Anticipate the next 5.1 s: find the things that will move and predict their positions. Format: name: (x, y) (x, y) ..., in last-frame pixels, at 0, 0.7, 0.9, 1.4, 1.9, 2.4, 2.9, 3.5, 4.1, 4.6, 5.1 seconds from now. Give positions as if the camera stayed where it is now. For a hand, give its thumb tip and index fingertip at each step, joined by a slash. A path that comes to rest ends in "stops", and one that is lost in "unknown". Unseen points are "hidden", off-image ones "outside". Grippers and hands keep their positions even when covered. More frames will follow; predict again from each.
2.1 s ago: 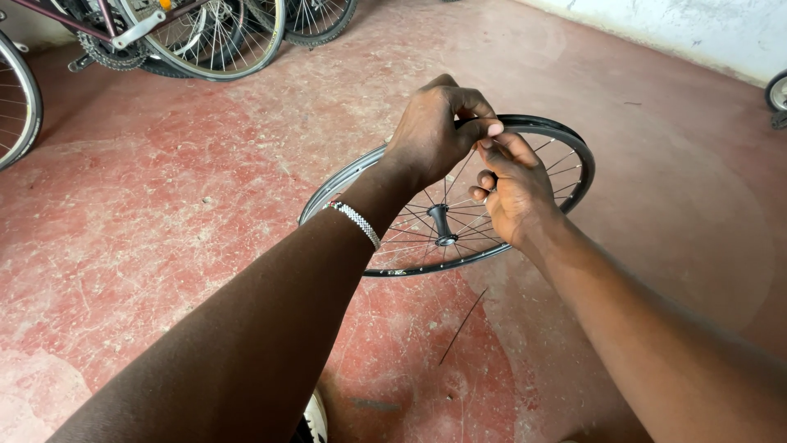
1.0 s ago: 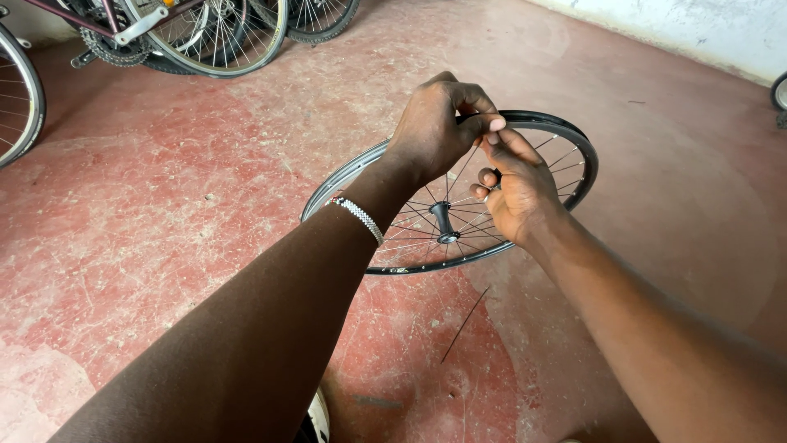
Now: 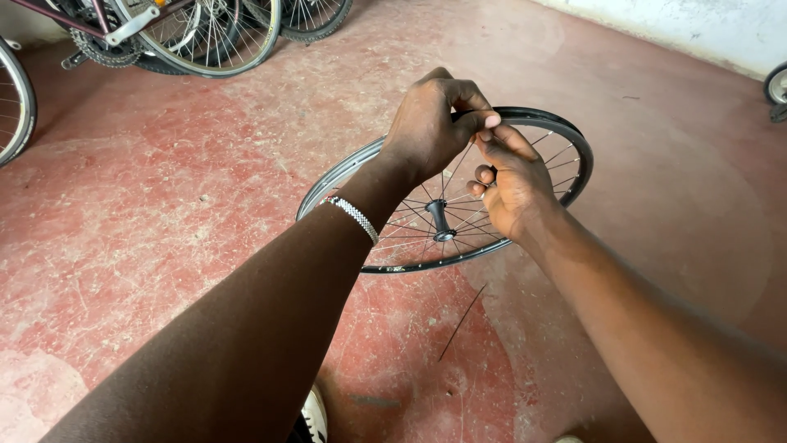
left hand: (486, 122)/(482, 126) (487, 122)/(483, 123) (488, 124)/(482, 123) (489, 121)/(480, 123) (489, 123)/(483, 125) (488, 121)/(483, 123) (488, 122)/(482, 124) (490, 122)/(485, 124) (487, 120)/(483, 122) (485, 120)/(484, 93) (497, 140)/(492, 143)
right hand: (485, 139)/(481, 123) (482, 141)/(486, 126) (485, 139)/(483, 123) (484, 142)/(488, 127) (481, 139)/(480, 125) (483, 141)/(489, 126) (482, 138)/(480, 119) (484, 141)/(486, 125) (484, 138)/(477, 125) (479, 139)/(477, 129) (476, 170)/(472, 166)

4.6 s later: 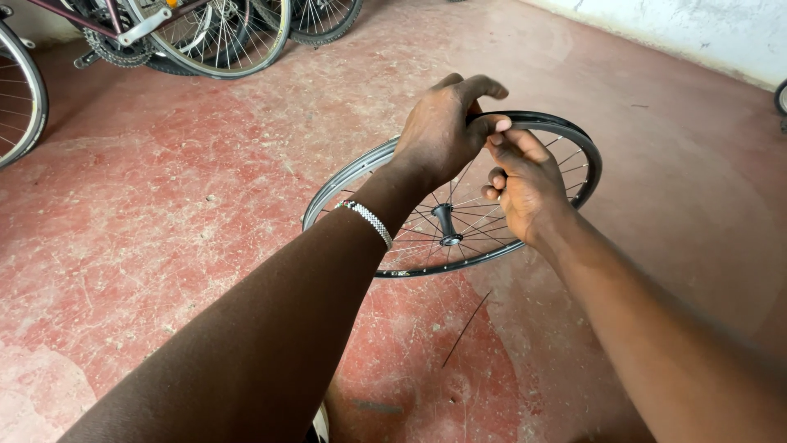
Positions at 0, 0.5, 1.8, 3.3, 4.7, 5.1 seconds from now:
small round spoke wrench: (503, 178) hidden (505, 217) (527, 169) (537, 157) (535, 158)
left hand: (500, 124)/(499, 98) (511, 145)/(506, 148) (491, 194)/(490, 184) (507, 121)/(511, 129) (496, 123)/(497, 120) (498, 120)/(500, 123)
right hand: (493, 144)/(491, 134) (488, 175)/(484, 171) (490, 199)/(489, 199) (500, 147)/(520, 138) (511, 121)/(523, 126) (509, 125)/(518, 128)

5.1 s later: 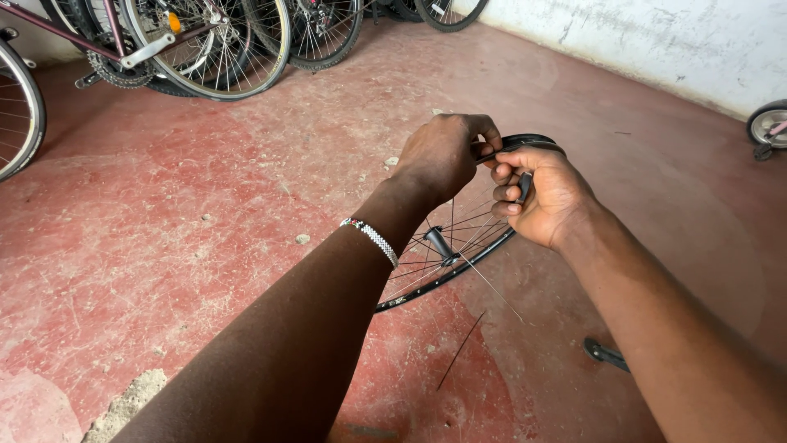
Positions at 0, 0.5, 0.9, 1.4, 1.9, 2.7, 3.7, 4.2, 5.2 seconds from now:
black bicycle wheel without tire: (440, 244) (442, 244) (441, 244) (442, 244) (442, 242) (445, 250) (466, 259) (480, 245) (493, 250)
silver spoke: (491, 287) (491, 287) (491, 287) (492, 285) (492, 283) (482, 275) (448, 246) (450, 225) hidden
left hand: (489, 150)/(491, 153) (489, 151)/(488, 141) (494, 158)/(489, 165) (497, 169)/(501, 164) (498, 166)/(504, 149) (509, 172)/(519, 155) (513, 141)/(512, 122) (470, 107)/(480, 107) (424, 122)/(437, 131)
right hand: (499, 156)/(508, 158) (498, 157)/(506, 160) (503, 158)/(504, 161) (476, 243)/(484, 248) (484, 252)/(487, 261) (500, 297)/(521, 307) (514, 276)/(515, 295) (524, 249)/(531, 262) (519, 241)/(519, 234)

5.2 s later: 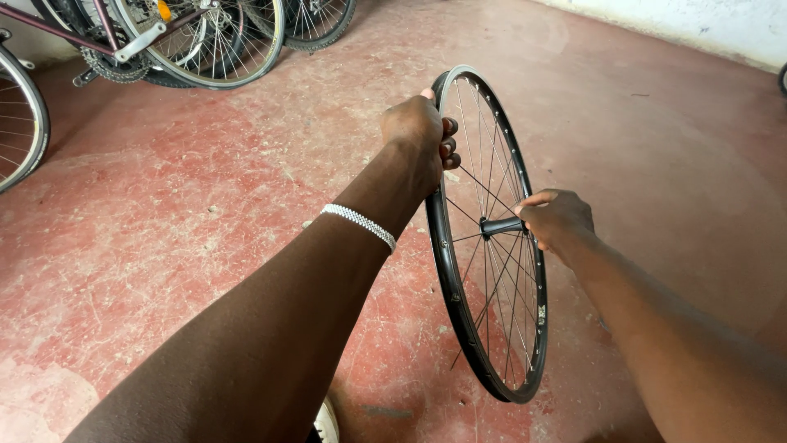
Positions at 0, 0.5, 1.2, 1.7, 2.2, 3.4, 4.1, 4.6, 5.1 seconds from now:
black bicycle wheel without tire: (500, 226) (494, 233) (494, 234) (495, 243) (498, 243) (443, 229) (444, 204) (440, 204) (450, 211)
left hand: (420, 96)/(435, 105) (425, 103)/(438, 108) (444, 94)/(455, 99) (470, 97)/(480, 103) (466, 107)/(485, 114) (426, 108)/(438, 143) (430, 221)/(428, 226) (432, 254)/(427, 257) (438, 173)/(430, 186)
right hand: (529, 216)/(529, 208) (517, 228)/(503, 227) (519, 240)/(493, 228) (515, 252)/(489, 234) (519, 254)/(501, 228) (485, 147)/(524, 152) (498, 113)/(524, 113) (505, 110)/(525, 113) (498, 127)/(518, 128)

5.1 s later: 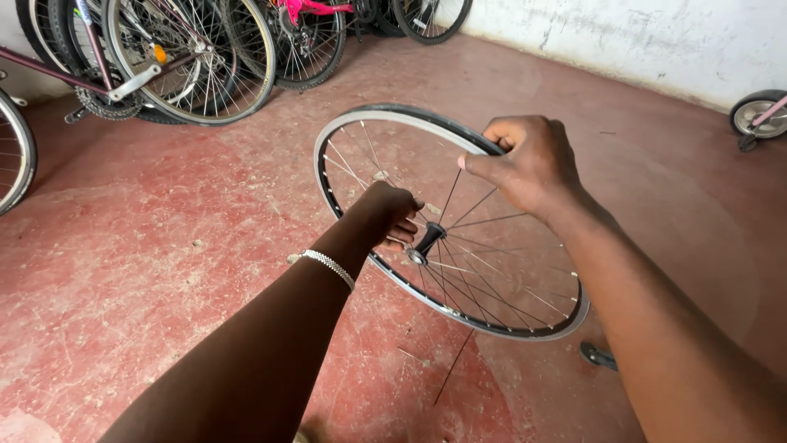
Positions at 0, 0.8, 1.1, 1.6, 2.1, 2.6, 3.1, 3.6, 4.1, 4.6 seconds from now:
black bicycle wheel without tire: (428, 242) (446, 278) (442, 272) stops
small round spoke wrench: hidden hidden hidden (501, 245) (491, 257) (485, 255) (478, 252) (474, 255) (484, 262) (495, 223)
left hand: (419, 205)/(412, 217) (462, 178)/(449, 158) (446, 172)/(444, 160) (449, 173)/(436, 161) (448, 179)/(436, 162) (462, 184)/(436, 162) (456, 187)/(439, 163) (456, 188)/(440, 165) (459, 178)/(442, 163) (463, 161)/(452, 155)
right hand: (470, 167)/(488, 168) (485, 188)/(490, 177) (497, 183)/(502, 172) (495, 234)/(490, 237) (482, 244)/(478, 241) (461, 252)/(461, 250) (467, 232)/(466, 251) (473, 255)/(463, 255) (471, 253)/(469, 252) (497, 215)/(497, 210)

